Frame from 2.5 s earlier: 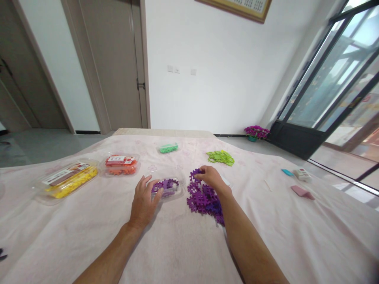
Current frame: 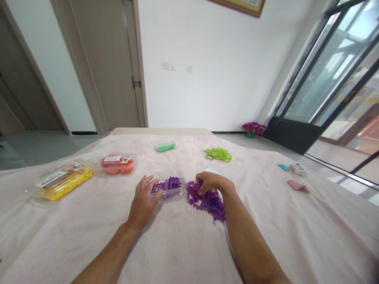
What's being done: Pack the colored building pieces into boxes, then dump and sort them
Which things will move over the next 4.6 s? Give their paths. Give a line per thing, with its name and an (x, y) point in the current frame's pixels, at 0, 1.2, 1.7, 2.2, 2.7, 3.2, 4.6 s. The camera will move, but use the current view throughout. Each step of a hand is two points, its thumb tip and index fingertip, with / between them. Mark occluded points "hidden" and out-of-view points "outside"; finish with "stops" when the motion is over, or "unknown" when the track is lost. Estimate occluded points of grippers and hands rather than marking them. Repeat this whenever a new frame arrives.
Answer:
bunch of purple building pieces: (204, 198) (206, 200) (195, 195) (184, 171) stops
left hand: (159, 190)/(159, 181) (160, 191)/(159, 180) (157, 189)/(156, 187) (156, 188)/(156, 187) (157, 189)/(157, 187) (153, 187)/(156, 184) (154, 187)/(158, 190)
right hand: (202, 194)/(197, 187) (202, 194)/(194, 167) (196, 212)/(194, 188) (181, 181)/(183, 165) (191, 173)/(188, 168) (188, 173)/(187, 174) (173, 173)/(173, 177)

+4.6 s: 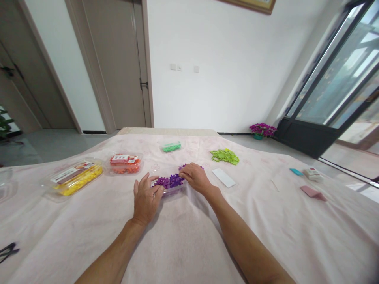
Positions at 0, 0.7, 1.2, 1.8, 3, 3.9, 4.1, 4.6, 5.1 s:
right hand: (179, 174)/(179, 178) (175, 180)/(177, 184) (170, 185)/(180, 191) (202, 176)/(199, 175) (182, 174)/(177, 171) (179, 181)/(172, 182) (180, 184)/(170, 185) (178, 184)/(169, 182) (173, 184)/(175, 189)

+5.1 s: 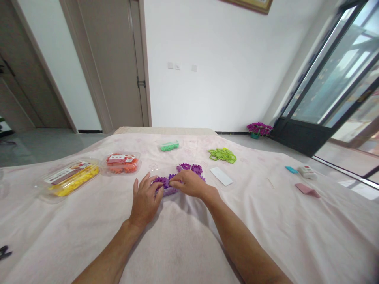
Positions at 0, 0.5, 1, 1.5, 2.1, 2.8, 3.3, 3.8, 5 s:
purple gear piece: hidden (199, 180) (196, 177) (179, 170) hidden hidden hidden hidden hidden
purple gear piece: hidden hidden hidden (197, 183) (197, 183) (198, 180) (183, 169) hidden hidden
left hand: (161, 188)/(163, 186) (160, 188)/(162, 187) (160, 188)/(162, 187) (160, 188)/(163, 188) (160, 188)/(163, 188) (161, 188)/(163, 187) (162, 189)/(161, 175) (163, 190)/(168, 186) (163, 189)/(167, 186)
right hand: (171, 183)/(173, 188) (198, 177)/(199, 176) (197, 178)/(198, 176) (185, 167)/(181, 168) (200, 181)/(201, 176) (200, 182)/(199, 176) (184, 167)/(184, 164) (188, 168)/(185, 164) (196, 160)/(195, 158)

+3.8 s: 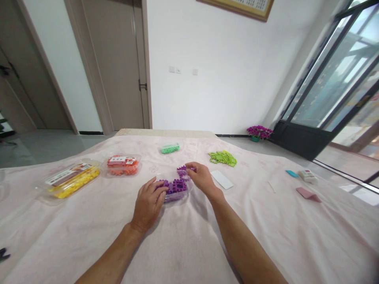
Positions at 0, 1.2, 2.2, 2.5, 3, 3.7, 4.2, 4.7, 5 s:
purple gear piece: hidden hidden (196, 175) (196, 177) (196, 179) (175, 174) (170, 178) hidden hidden
right hand: (188, 171)/(185, 167) (197, 163)/(196, 161) (198, 182)/(196, 181) (196, 185)/(198, 178) (198, 188)/(198, 179) (178, 172)/(175, 173) (173, 174)/(171, 176) (174, 177)/(172, 181) (188, 166)/(183, 163)

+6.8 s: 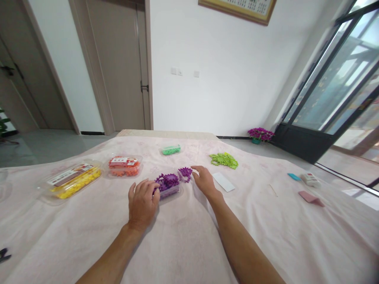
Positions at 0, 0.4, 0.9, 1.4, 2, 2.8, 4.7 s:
bunch of purple building pieces: (185, 174) (184, 172) (187, 170) (196, 167) (172, 182) (170, 183) hidden
left hand: (157, 190)/(160, 188) (153, 187)/(152, 179) (153, 188)/(153, 178) (158, 190)/(158, 178) (160, 190)/(159, 177) (162, 192)/(166, 189) (163, 192)/(165, 186)
right hand: (193, 173)/(190, 168) (181, 183)/(181, 174) (192, 176)/(189, 168) (198, 170)/(200, 163) (178, 177)/(174, 174) (177, 179)/(173, 173) unknown

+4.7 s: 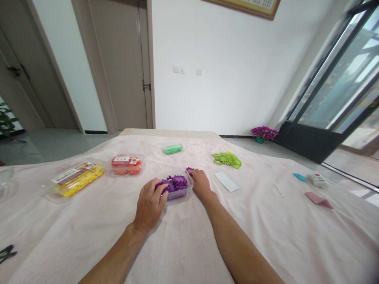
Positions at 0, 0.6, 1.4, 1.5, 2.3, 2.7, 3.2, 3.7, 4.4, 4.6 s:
small purple gear piece: hidden (194, 170) (177, 178) hidden hidden hidden hidden hidden hidden hidden
white printed label card: (226, 181) (226, 181) (226, 181) (226, 181) (226, 181) (226, 181) (219, 178) (224, 182) (195, 164) (186, 157)
left hand: (166, 192)/(168, 185) (166, 192)/(168, 182) (166, 192)/(168, 185) (167, 192)/(169, 184) (158, 187)/(157, 175) stops

